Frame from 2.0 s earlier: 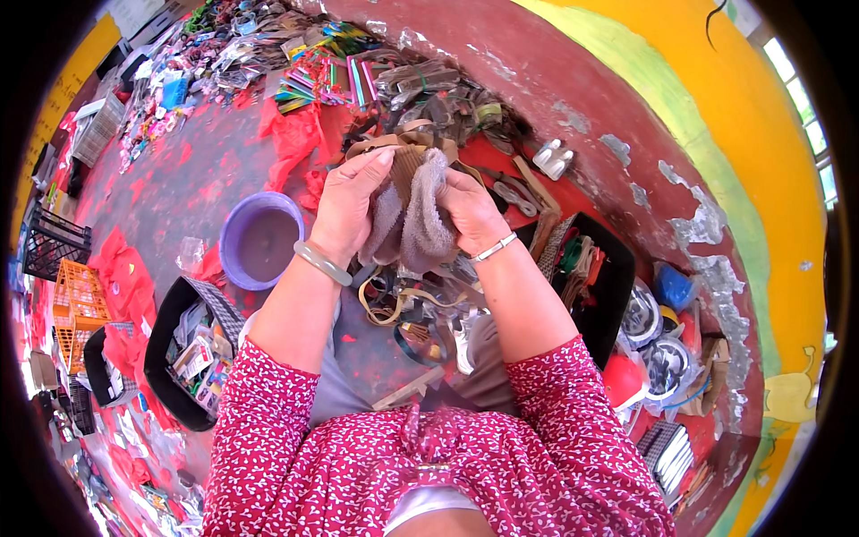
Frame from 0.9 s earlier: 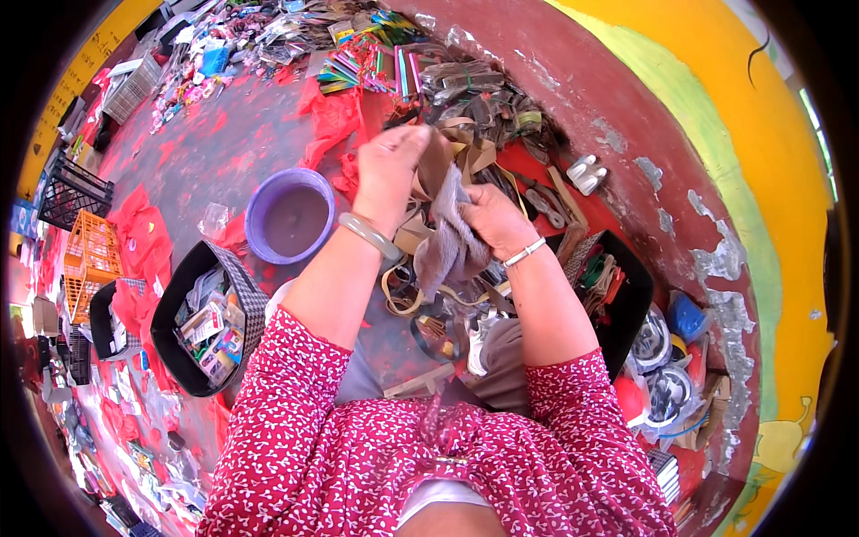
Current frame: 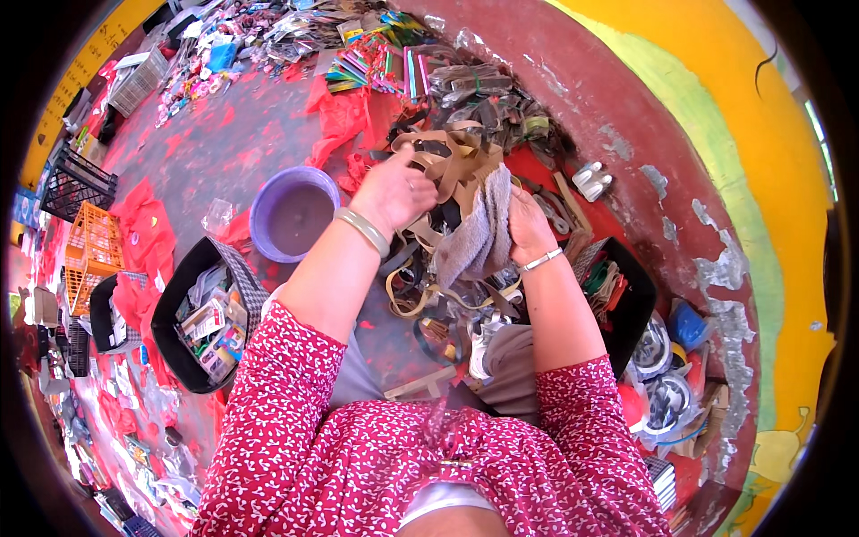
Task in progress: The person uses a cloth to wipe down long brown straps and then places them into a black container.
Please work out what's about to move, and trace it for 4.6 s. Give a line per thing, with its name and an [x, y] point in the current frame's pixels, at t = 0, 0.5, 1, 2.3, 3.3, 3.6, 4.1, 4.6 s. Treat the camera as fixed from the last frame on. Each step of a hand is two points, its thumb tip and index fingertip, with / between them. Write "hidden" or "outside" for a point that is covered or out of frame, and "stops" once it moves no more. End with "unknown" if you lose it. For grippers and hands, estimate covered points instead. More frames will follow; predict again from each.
grey cloth: [481, 231] [457, 230] [442, 250] [458, 227] [484, 292] [486, 223] [473, 212] [470, 225]
long brown ribbed strap: [467, 172] [445, 161] [418, 165] [464, 167] [420, 175] [481, 142] [448, 137] [460, 166]
left hand: [405, 143]/[425, 177] [444, 144]/[463, 150] [402, 117]/[419, 126] [463, 148]/[479, 156] [348, 95]/[385, 98] [443, 126]/[484, 158] [468, 146]/[477, 149] [464, 155]/[478, 158]
right hand: [496, 183]/[483, 185] [453, 189]/[440, 193] [439, 216]/[426, 221] [463, 199]/[455, 194] [492, 282]/[476, 284] [498, 192]/[488, 198] [475, 189]/[465, 190] [472, 185]/[463, 185]

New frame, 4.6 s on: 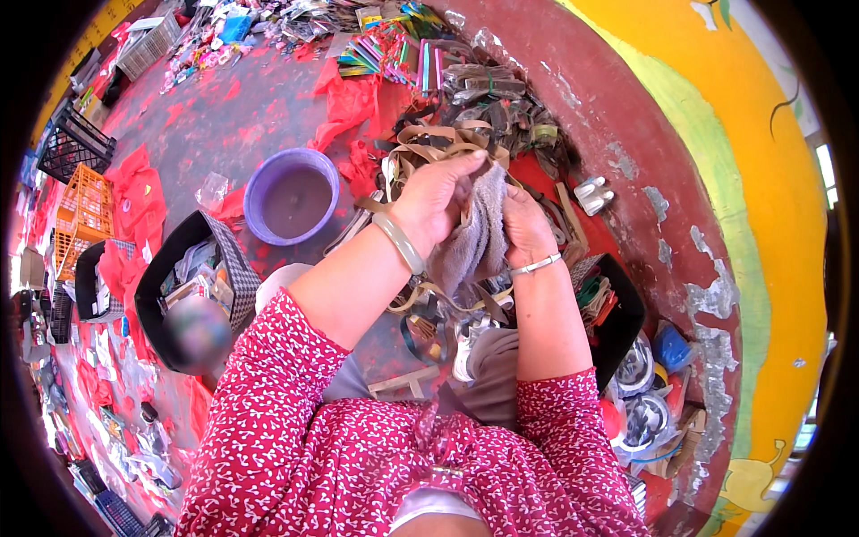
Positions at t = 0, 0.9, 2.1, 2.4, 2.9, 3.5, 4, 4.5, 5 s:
grey cloth: [475, 228] [457, 246] [482, 220] [466, 254] [501, 284] [494, 221] [570, 185] [499, 196] [508, 212]
long brown ribbed strap: [472, 166] [454, 164] [483, 161] [449, 158] [460, 156] [487, 173] [446, 136] [484, 163] [490, 172]
left hand: [479, 155]/[492, 160] [454, 112]/[470, 127] [487, 144]/[502, 156] [425, 97]/[450, 105] [384, 82]/[422, 98] [480, 138]/[506, 148] [405, 104]/[441, 102] [466, 146]/[499, 148] [466, 149]/[497, 153]
right hand: [483, 187]/[473, 186] [458, 214]/[447, 217] [482, 187]/[471, 185] [470, 232]/[455, 231] [506, 258]/[492, 255] [512, 194]/[496, 185] [612, 183]/[593, 164] [492, 188]/[506, 162] [525, 176]/[517, 164]

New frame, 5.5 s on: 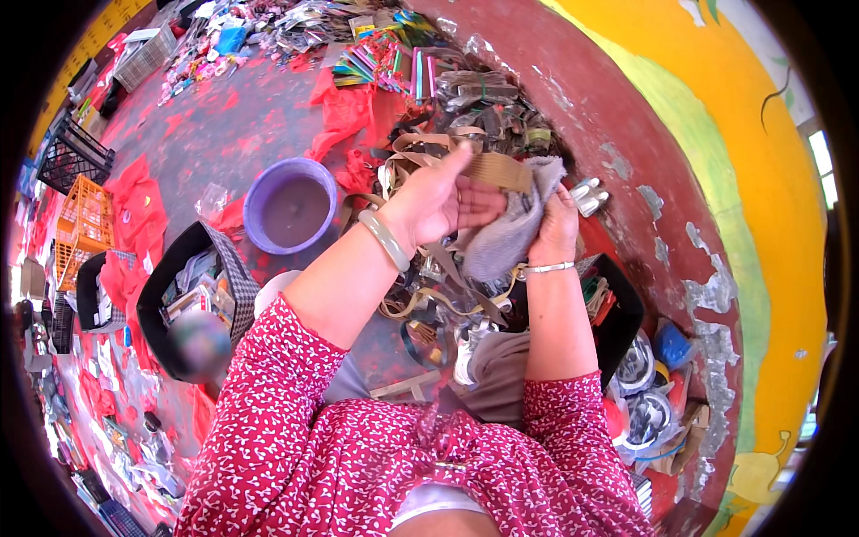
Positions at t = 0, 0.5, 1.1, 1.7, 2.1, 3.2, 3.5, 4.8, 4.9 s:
grey cloth: [517, 222] [525, 226] [503, 206] [486, 214] [480, 225] [462, 241] [467, 259] [519, 224] [512, 226]
long brown ribbed strap: [499, 170] [464, 239] [484, 181] [497, 166] [496, 167] [462, 183] [447, 184] [489, 211] [490, 211]
left hand: [465, 150]/[491, 174] [511, 205]/[509, 209] [493, 162]/[502, 165] [497, 166]/[504, 167] [491, 148]/[492, 175] [450, 120]/[457, 142] [412, 102]/[416, 115] [492, 170]/[495, 198] [497, 181]/[503, 206]
right hand: [538, 180]/[533, 168] [551, 180]/[538, 173] [539, 195]/[501, 163] [493, 200]/[488, 181] [485, 205]/[480, 176] [467, 228]/[451, 211] [474, 253]/[455, 249] [521, 211]/[514, 198] [515, 211]/[504, 200]

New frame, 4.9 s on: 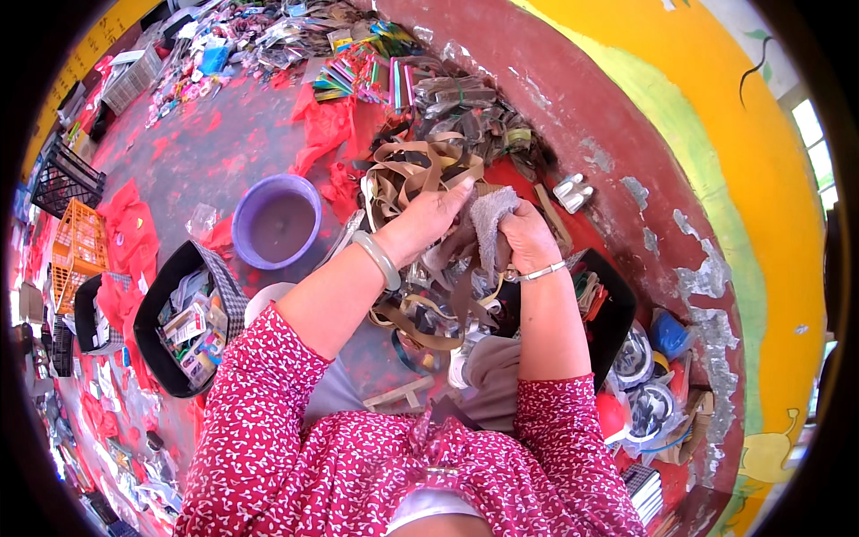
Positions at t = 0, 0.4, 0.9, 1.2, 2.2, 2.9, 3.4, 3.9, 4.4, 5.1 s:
grey cloth: [486, 226] [463, 224] [440, 247] [467, 314] [484, 249] [466, 176] [449, 169] [450, 187] [447, 200] [509, 186]
long brown ribbed strap: [463, 212] [458, 175] [432, 175] [423, 204] [487, 200] [429, 232] [416, 245] [419, 257] [415, 212] [410, 151]
left hand: [467, 182]/[477, 207] [459, 153]/[482, 163] [423, 127]/[440, 138] [380, 116]/[397, 120] [462, 154]/[503, 185] [407, 128]/[477, 132] [383, 125]/[455, 127] [406, 135]/[475, 141] [419, 142]/[470, 147] [390, 104]/[427, 93]
right hand: [487, 211]/[476, 201] [466, 201]/[454, 195] [445, 231]/[428, 222] [476, 311]/[454, 307] [494, 236]/[476, 210] [478, 203]/[465, 165] [435, 212]/[432, 161] [439, 200]/[440, 146] [441, 193]/[446, 136] [544, 165]/[508, 144]

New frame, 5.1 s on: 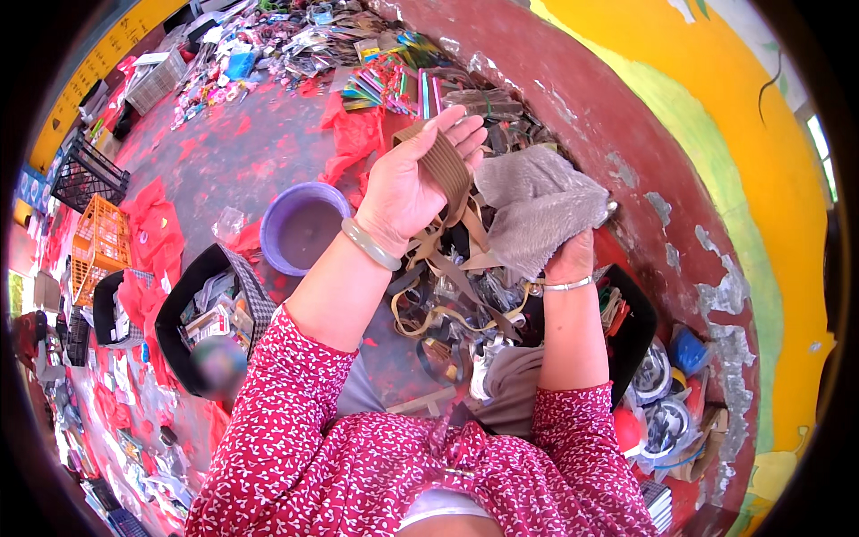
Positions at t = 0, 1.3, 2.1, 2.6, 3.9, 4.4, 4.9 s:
grey cloth: [540, 204] [479, 273] [527, 270] [492, 253] [502, 261] [488, 263] [496, 252]
long brown ribbed strap: [446, 168] [475, 195] [513, 193] [485, 205] [496, 208] [482, 192] [464, 169]
left hand: [427, 122]/[462, 111] [478, 145]/[498, 158] [434, 151]/[467, 184] [504, 179]/[519, 190] [473, 175]/[502, 213] [481, 161]/[500, 175] [420, 128]/[459, 126]
right hand: [573, 185]/[539, 163] [482, 254]/[468, 233] [545, 229]/[528, 226] [503, 214]/[492, 204] [509, 230]/[498, 219] [486, 233]/[477, 217] [519, 224]/[504, 211]

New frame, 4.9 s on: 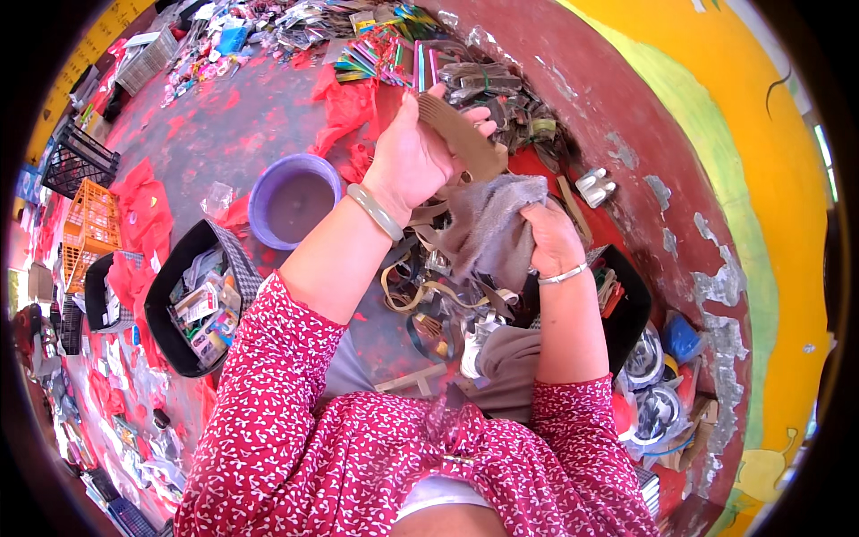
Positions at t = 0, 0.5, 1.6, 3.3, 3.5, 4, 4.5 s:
grey cloth: [491, 226] [517, 197] [533, 208] [519, 179] [543, 171] [566, 195] [511, 187]
long brown ribbed strap: [459, 137] [460, 133] [511, 197] [487, 235] [524, 212] [510, 177] [506, 222]
left hand: [413, 93]/[455, 92] [466, 129]/[451, 94] [523, 218]/[522, 205] [523, 204]/[529, 212] [525, 221]/[528, 228] [510, 195]/[520, 191] [509, 214]/[513, 156]
right hand: [517, 197]/[501, 183] [545, 182]/[519, 158] [543, 182]/[529, 176] [521, 194]/[522, 171] [557, 176]/[554, 160] [606, 165]/[578, 157] [514, 201]/[510, 175]

